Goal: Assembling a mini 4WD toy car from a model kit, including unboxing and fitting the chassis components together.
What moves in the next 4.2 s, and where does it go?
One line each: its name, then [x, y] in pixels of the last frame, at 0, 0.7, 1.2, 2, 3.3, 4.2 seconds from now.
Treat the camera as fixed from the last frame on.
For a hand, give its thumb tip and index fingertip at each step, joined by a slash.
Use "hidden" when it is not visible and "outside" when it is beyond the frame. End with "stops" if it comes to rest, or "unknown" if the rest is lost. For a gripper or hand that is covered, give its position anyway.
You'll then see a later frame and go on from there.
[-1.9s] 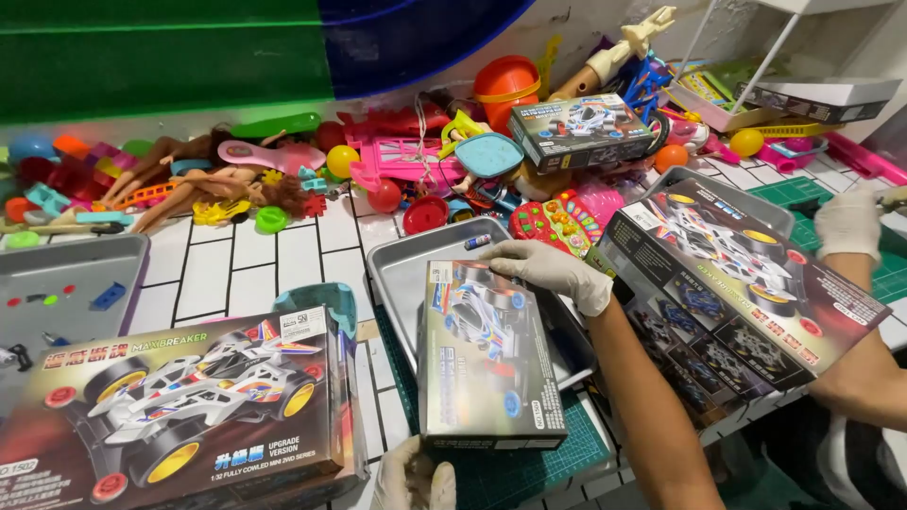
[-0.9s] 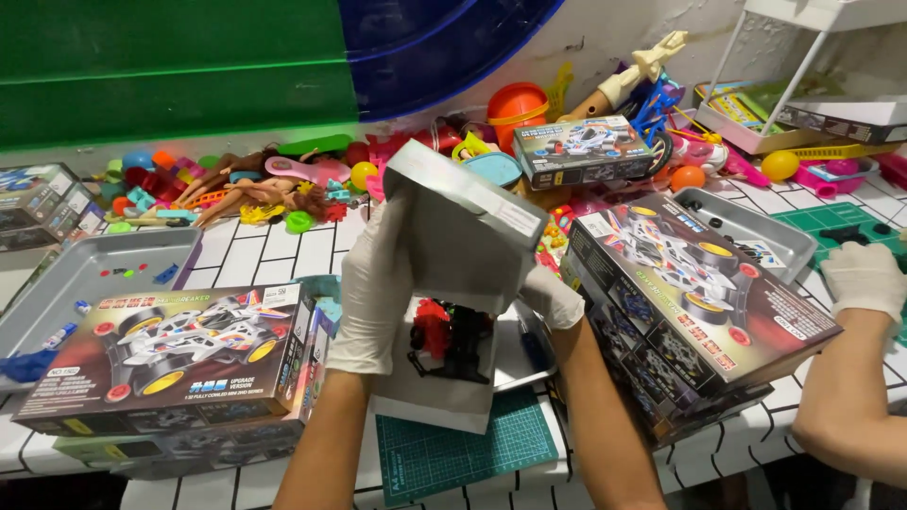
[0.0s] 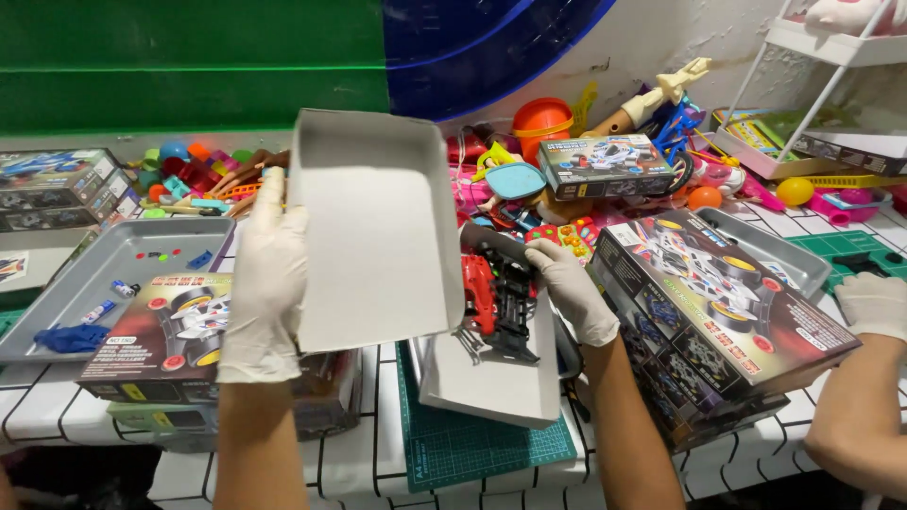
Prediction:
printed kit box lid: [376, 229] [382, 316] [425, 354] [477, 420] hidden hidden
white cardboard box base: [493, 340] [583, 312] [491, 365] [474, 339] [478, 330] [478, 330]
black car chassis: [510, 300] [603, 297] [517, 358] [486, 334] [493, 319] [436, 270]
red car body shell: [478, 292] [546, 289] [473, 353] [447, 331] [462, 313] [462, 313]
left hand: [296, 210]/[272, 168] [301, 280]/[291, 224] [415, 326]/[414, 292] [418, 308]/[412, 284] [459, 282]/[440, 264] [431, 264]/[427, 258]
right hand: [526, 252]/[519, 249] [614, 193]/[613, 183] [518, 263]/[514, 260] [498, 252]/[478, 245] [497, 290]/[501, 275] [497, 290]/[494, 258]

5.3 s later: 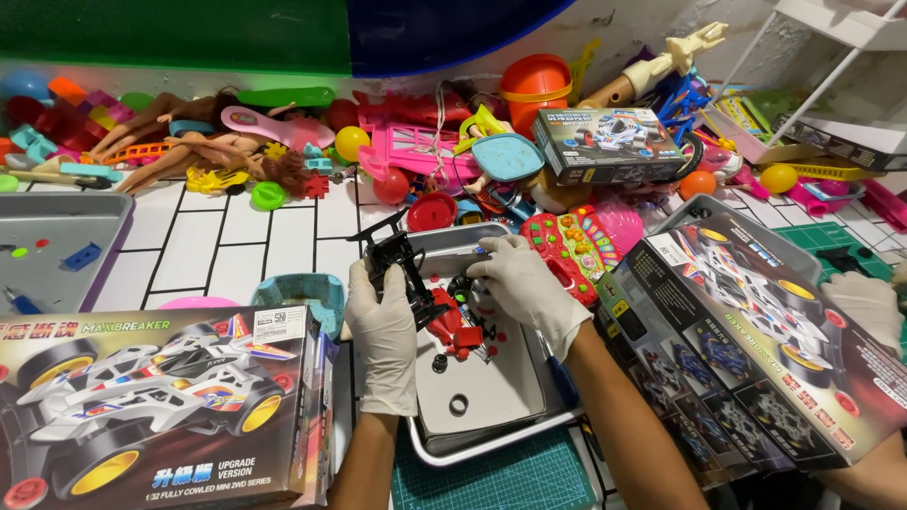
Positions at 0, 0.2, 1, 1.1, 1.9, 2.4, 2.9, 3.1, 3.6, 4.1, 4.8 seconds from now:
black car chassis: [401, 272] [404, 273] [410, 275] [412, 276] [434, 304] [451, 317] [457, 314] [454, 317] [454, 316] stops
left hand: [395, 264]/[388, 256] [399, 263]/[391, 254] [409, 261]/[400, 254] [411, 270]/[403, 264] [430, 281]/[401, 262] [458, 284]/[462, 285] [459, 288]/[458, 265] [464, 286]/[456, 262] [445, 275]/[446, 276] [455, 298]/[457, 233] [449, 298]/[426, 234]
right hand: [488, 282]/[475, 280] [482, 285]/[466, 280] [461, 287]/[452, 280] [458, 284]/[448, 281] [479, 260]/[479, 256] [464, 269]/[464, 269] [471, 261]/[468, 250] [478, 260]/[461, 257] [453, 279]/[452, 269] [467, 269]/[464, 268] [463, 274]/[463, 272]

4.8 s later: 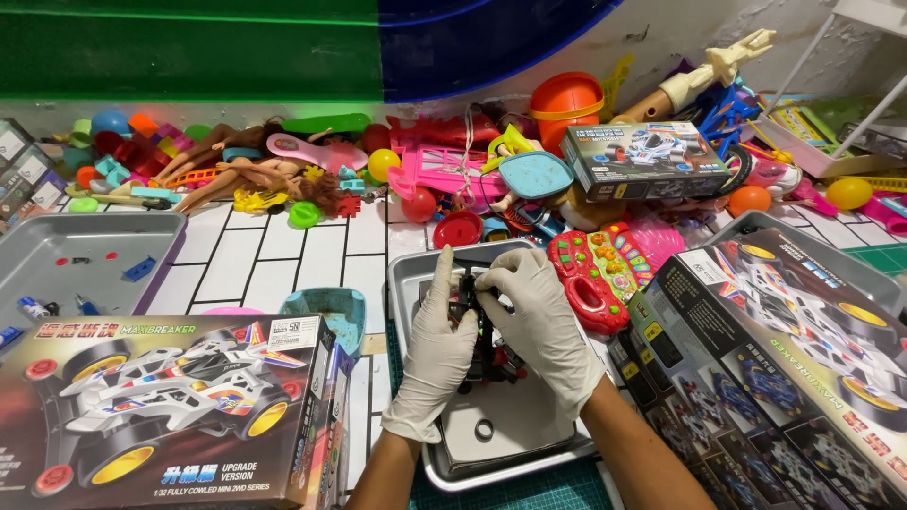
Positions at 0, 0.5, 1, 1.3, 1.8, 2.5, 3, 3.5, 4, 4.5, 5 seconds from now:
black car chassis: [478, 329] [479, 330] [478, 327] [477, 330] [474, 330] [473, 326] [473, 327] [475, 328] [422, 290] stops
left hand: [469, 314]/[445, 249] [469, 314]/[442, 249] [470, 311]/[441, 245] [471, 314]/[442, 250] [467, 306]/[437, 253] [462, 302]/[430, 255] [465, 302]/[434, 254] [465, 304]/[437, 257] [412, 284]/[369, 260] stops
right hand: [482, 289]/[481, 287] [481, 292]/[480, 287] [484, 297]/[482, 293] [482, 290]/[480, 289] [495, 283]/[475, 290] [480, 296]/[470, 277] [478, 289]/[471, 274] [470, 282]/[481, 261] [495, 325]/[488, 318] [483, 326]/[478, 327] [481, 311]/[467, 305]

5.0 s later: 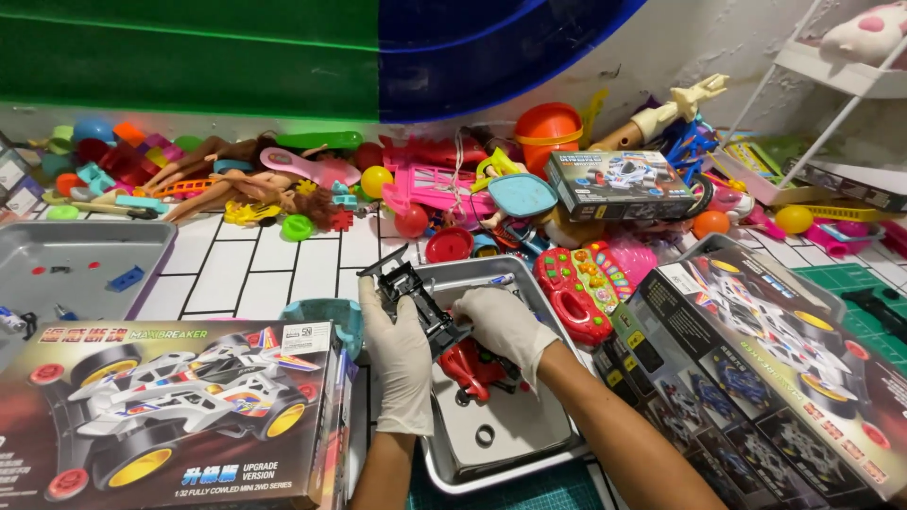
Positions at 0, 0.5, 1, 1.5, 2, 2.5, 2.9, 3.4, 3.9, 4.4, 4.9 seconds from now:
black car chassis: [417, 303] [446, 322] [466, 344] [468, 346] [471, 343] [471, 338] [472, 338] [468, 338] [470, 325] [471, 328] [461, 318]
left hand: [404, 297]/[361, 275] [436, 302]/[403, 278] [473, 307]/[469, 301] [463, 308]/[465, 314] [474, 309]/[472, 313] [464, 324]/[468, 293] [464, 333]/[468, 272] [459, 329]/[462, 273] [458, 327]/[456, 268] [461, 327]/[456, 261] [447, 319]/[420, 249]
right hand: [471, 325]/[457, 318] [491, 308]/[489, 296] [474, 306]/[470, 295] [470, 313]/[471, 300] [471, 306]/[472, 302] [482, 297]/[481, 293] [474, 306]/[471, 300] [469, 307]/[466, 301] [476, 299]/[462, 290] [475, 307]/[472, 297] [483, 294]/[489, 282]

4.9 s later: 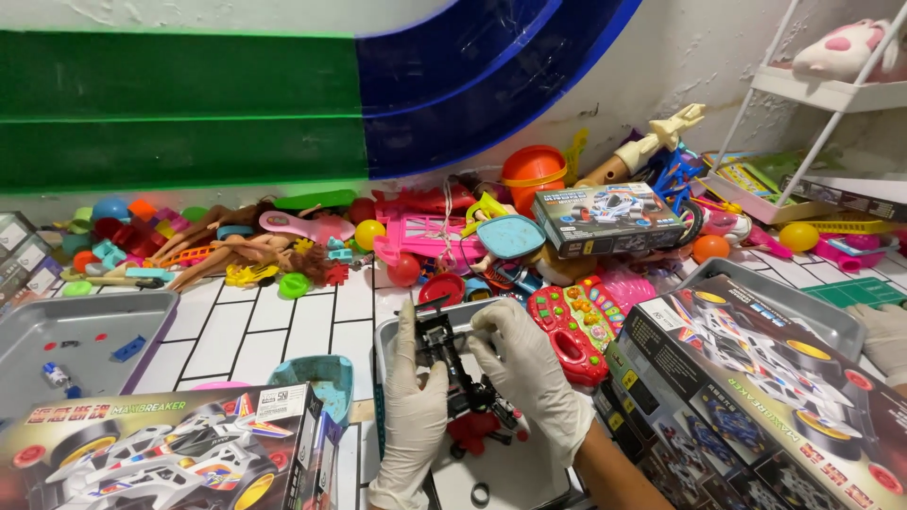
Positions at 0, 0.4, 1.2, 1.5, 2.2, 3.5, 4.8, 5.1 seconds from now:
black car chassis: [451, 366] [395, 348] [403, 352] [385, 351] [390, 352] [394, 353] [485, 422] [483, 431]
left hand: [437, 367]/[406, 299] [397, 352]/[340, 315] [403, 345]/[345, 308] [387, 345]/[323, 314] [393, 346]/[332, 314] [398, 344]/[342, 309] [473, 410]/[451, 332] [497, 407]/[464, 351]
right hand: [473, 339]/[477, 327] [459, 397]/[475, 402] [495, 349]/[488, 334] [467, 395]/[463, 397] [493, 387]/[487, 373] [498, 405]/[490, 389] [517, 349]/[522, 341] [499, 357]/[504, 347]

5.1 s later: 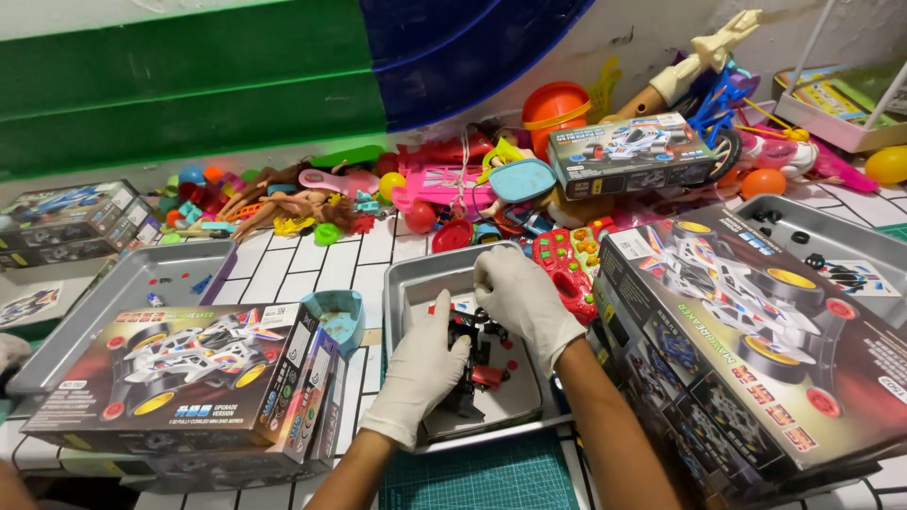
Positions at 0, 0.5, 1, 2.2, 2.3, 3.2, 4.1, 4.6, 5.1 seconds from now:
small silver motor: hidden [447, 281] [431, 282] [432, 285] [431, 286] [432, 293] [445, 272] [422, 293] [423, 292]
left hand: [471, 339]/[447, 290] [444, 282]/[449, 294] [426, 289]/[431, 286] [429, 289]/[433, 283] [429, 291]/[435, 284] [426, 293]/[433, 291] [410, 279]/[431, 268] [400, 277]/[437, 289] [399, 283]/[443, 278]
right hand: [478, 295]/[483, 286] [450, 286]/[453, 282] [446, 290]/[435, 279] [428, 293]/[427, 272] [427, 292]/[422, 270] [437, 294]/[427, 278] [447, 284]/[440, 259] [425, 300]/[416, 276] [418, 301]/[412, 282]

